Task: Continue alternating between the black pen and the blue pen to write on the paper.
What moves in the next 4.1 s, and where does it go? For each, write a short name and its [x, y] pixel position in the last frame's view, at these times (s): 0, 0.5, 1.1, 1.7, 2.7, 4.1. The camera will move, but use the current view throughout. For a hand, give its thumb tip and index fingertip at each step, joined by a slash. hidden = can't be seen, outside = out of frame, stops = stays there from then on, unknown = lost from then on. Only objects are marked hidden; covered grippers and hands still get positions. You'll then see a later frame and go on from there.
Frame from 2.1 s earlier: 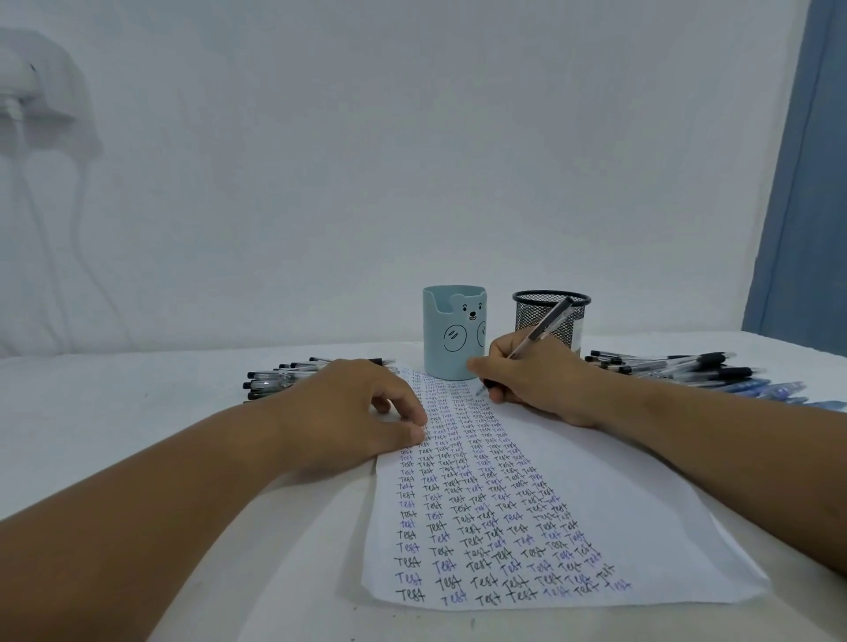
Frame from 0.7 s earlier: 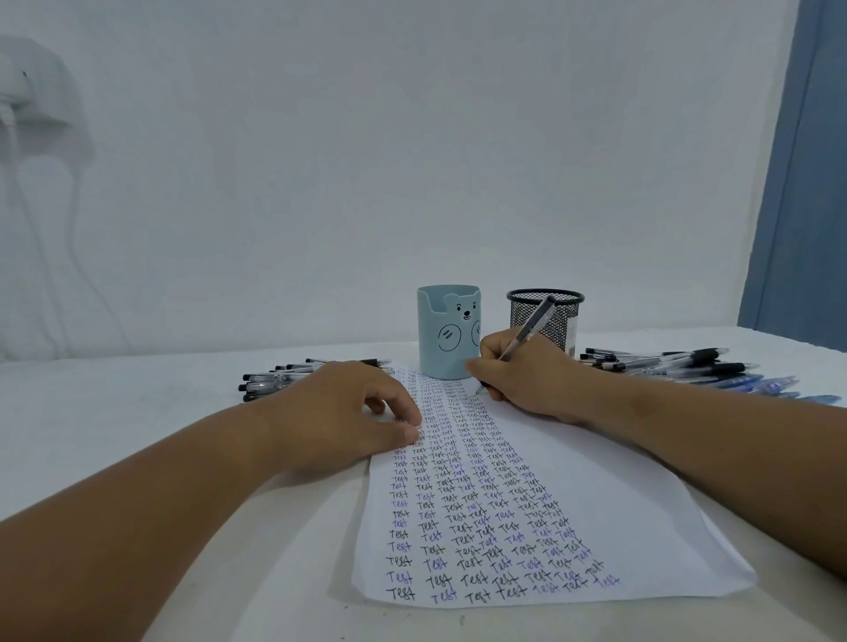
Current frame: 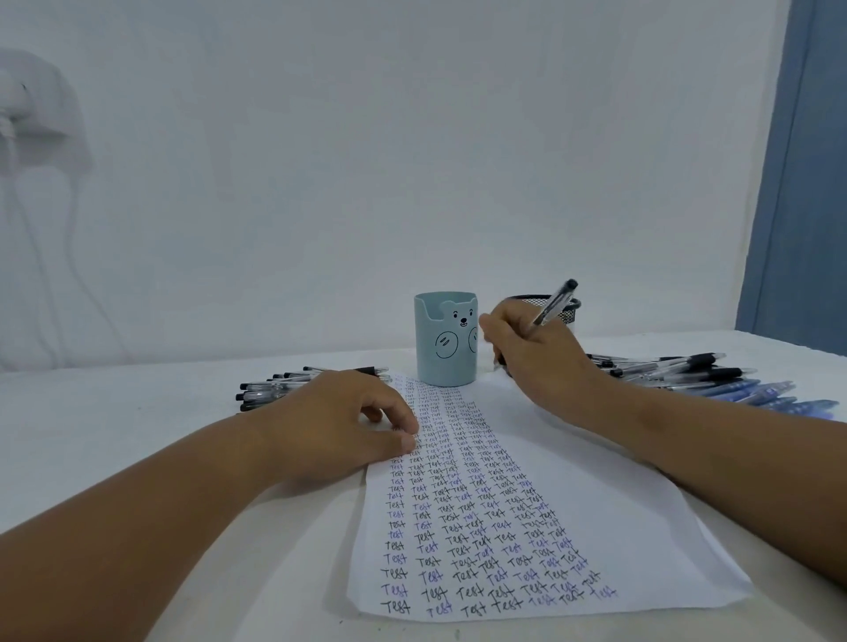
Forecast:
clear pen with black grip: [536, 324] [506, 328] [565, 251] [632, 345] hidden hidden
clear pen with black grip: hidden hidden hidden hidden [312, 389] [428, 343]
left hand: [419, 438]/[420, 432] [418, 437]/[418, 430] [430, 411]/[415, 434] [426, 423]/[419, 434] [327, 405]/[338, 383] [353, 337]/[379, 339]
right hand: [480, 317]/[492, 343] [484, 300]/[473, 332] [542, 236]/[545, 252] [606, 340]/[615, 358] [417, 408]/[421, 420] [478, 350]/[484, 363]

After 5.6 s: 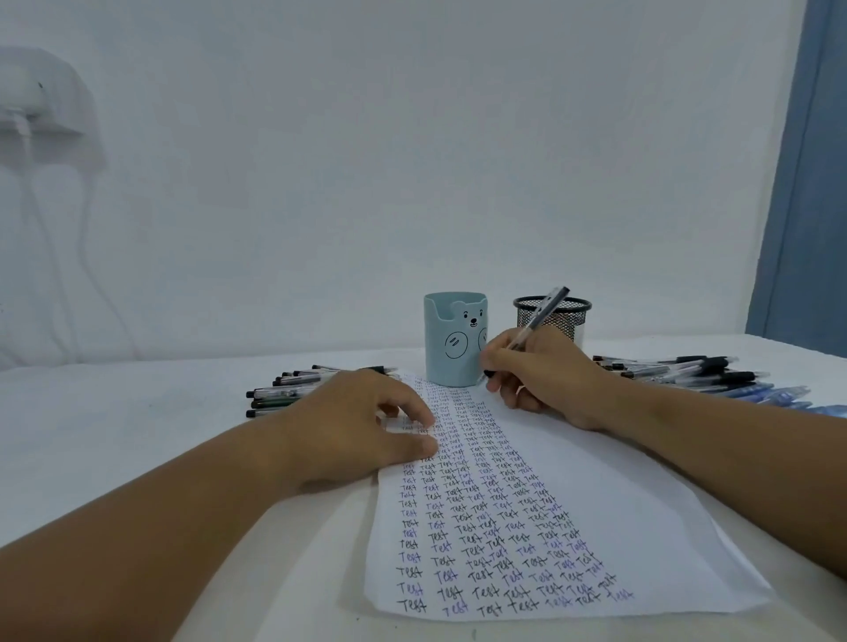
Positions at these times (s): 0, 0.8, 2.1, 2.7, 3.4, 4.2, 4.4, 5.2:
clear pen with black grip: [524, 334] [514, 345] [514, 338] [515, 326] [503, 346] [650, 363] [650, 363] hidden
left hand: [442, 446]/[438, 426] [444, 446]/[443, 426] [441, 444]/[440, 430] [441, 444]/[439, 427] [443, 420]/[438, 429] [442, 429]/[445, 431] [439, 421]/[444, 425] [318, 414]/[330, 402]
right hand: [485, 365]/[487, 370] [482, 380]/[485, 392] [489, 374]/[491, 394] [488, 325]/[491, 302] [485, 355]/[487, 346] [639, 351]/[616, 352] [623, 320]/[603, 327] [454, 420]/[438, 423]

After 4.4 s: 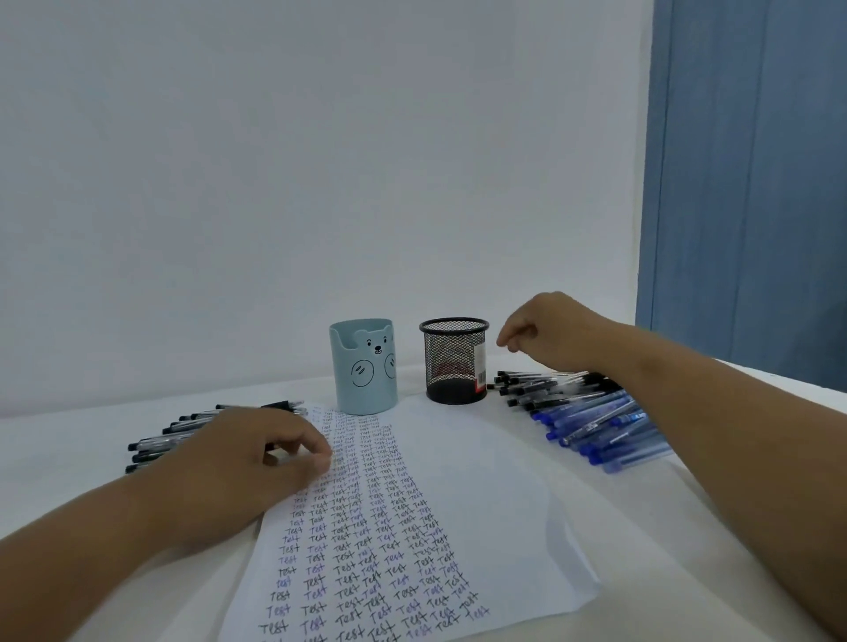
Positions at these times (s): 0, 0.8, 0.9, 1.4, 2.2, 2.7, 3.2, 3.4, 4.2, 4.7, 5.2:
solid dark pen: hidden [223, 445] [224, 441] [331, 415] [418, 372] [418, 371] [384, 359] [330, 379] outside outside hidden
left hand: [332, 456]/[338, 459] [211, 460]/[221, 446] [216, 452]/[227, 441] [319, 419]/[324, 381] [325, 467]/[320, 467] [325, 468]/[320, 468] [318, 415]/[317, 390] [301, 363]/[305, 355] outside outside outside
right hand: [515, 338]/[499, 345] [349, 453]/[335, 457] [346, 448]/[331, 449] [354, 410]/[359, 409] [388, 403]/[395, 416] [390, 401]/[392, 416] [368, 391]/[377, 388] [360, 394]/[374, 388] outside outside outside

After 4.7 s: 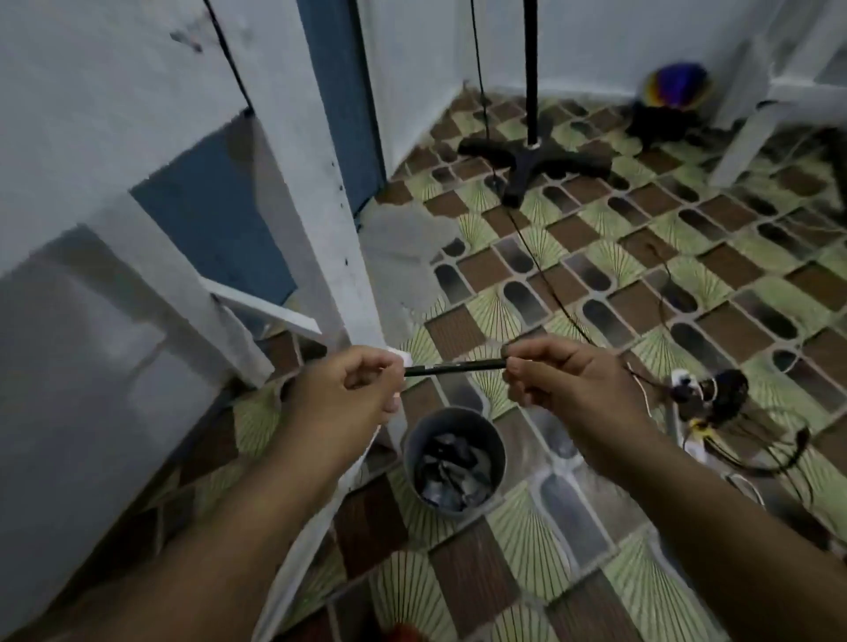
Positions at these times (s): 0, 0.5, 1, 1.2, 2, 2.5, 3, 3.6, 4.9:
left hand: [399, 365]/[408, 363] [416, 435]/[403, 415] [402, 378]/[408, 351] [352, 283]/[360, 234] unknown
right hand: [512, 367]/[505, 359] [511, 457]/[505, 432] [458, 405]/[446, 394] [398, 312]/[384, 296] unknown

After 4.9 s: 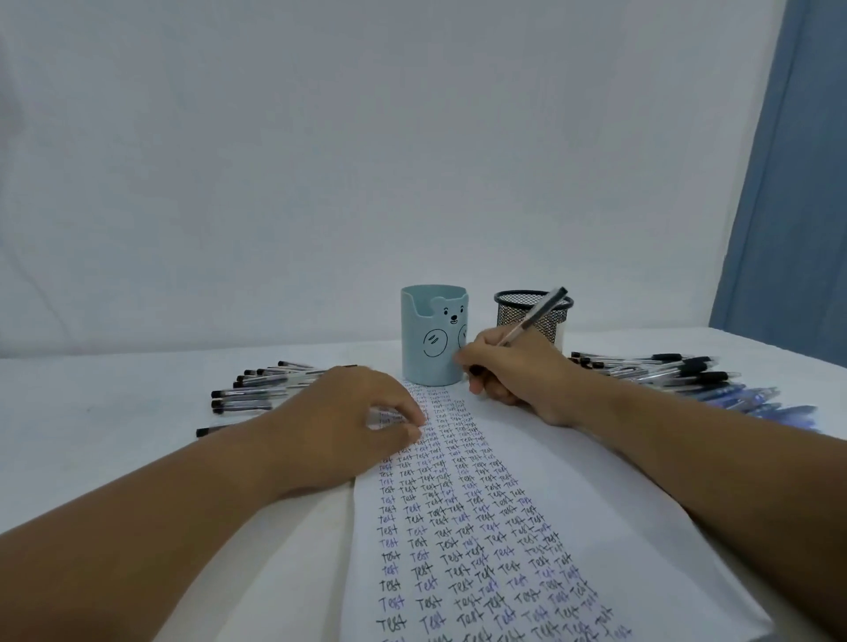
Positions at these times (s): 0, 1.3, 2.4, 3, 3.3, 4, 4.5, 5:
clear pen with black grip: [516, 332] [495, 341] [500, 337] [459, 333] [459, 333] [633, 358] [634, 359] hidden
left hand: [424, 428]/[430, 420] [423, 430]/[428, 422] [422, 429]/[429, 422] [420, 430]/[427, 423] [441, 414]/[427, 434] [461, 429]/[438, 432] [459, 429]/[444, 427] [301, 420]/[320, 417]
right hand: [456, 359]/[470, 376] [444, 366]/[465, 387] [448, 342]/[476, 381] [444, 334]/[452, 337] [449, 334]/[452, 342] [621, 359]/[608, 357] [601, 316]/[565, 334] [434, 420]/[418, 424]

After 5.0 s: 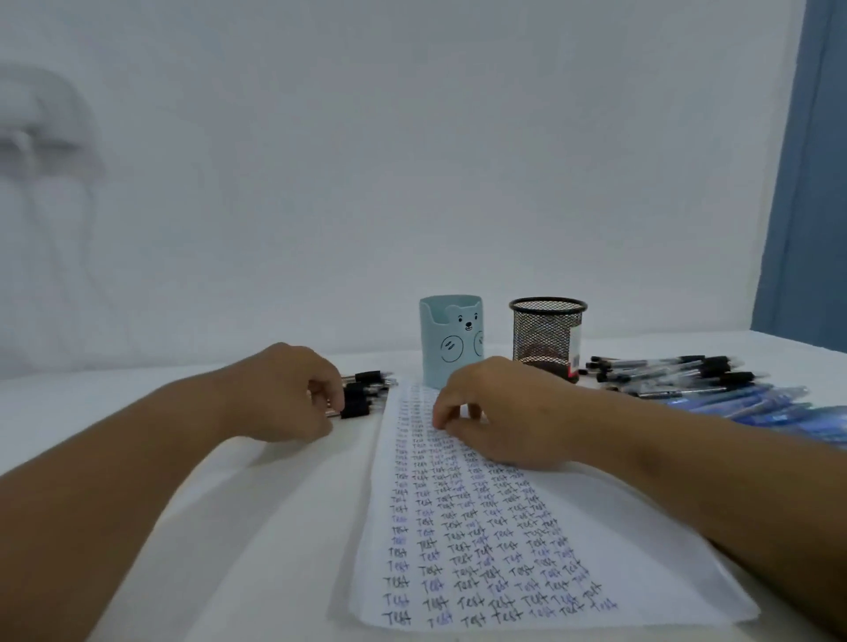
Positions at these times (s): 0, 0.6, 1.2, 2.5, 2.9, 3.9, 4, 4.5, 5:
clear pen with black grip: hidden [353, 358] [431, 352] [512, 349] [511, 348] [511, 346] [512, 346] [526, 329] [477, 343]
left hand: [325, 418]/[342, 416] [360, 351]/[371, 360] [378, 319]/[417, 346] [426, 425]/[429, 423] stops
right hand: [445, 418]/[430, 422] [434, 375]/[422, 341] [484, 351]/[473, 359] [475, 376]/[481, 383] [474, 375]/[479, 384] [477, 368]/[484, 380] [479, 369]/[485, 381] [492, 333]/[497, 359] [458, 346]/[467, 357]

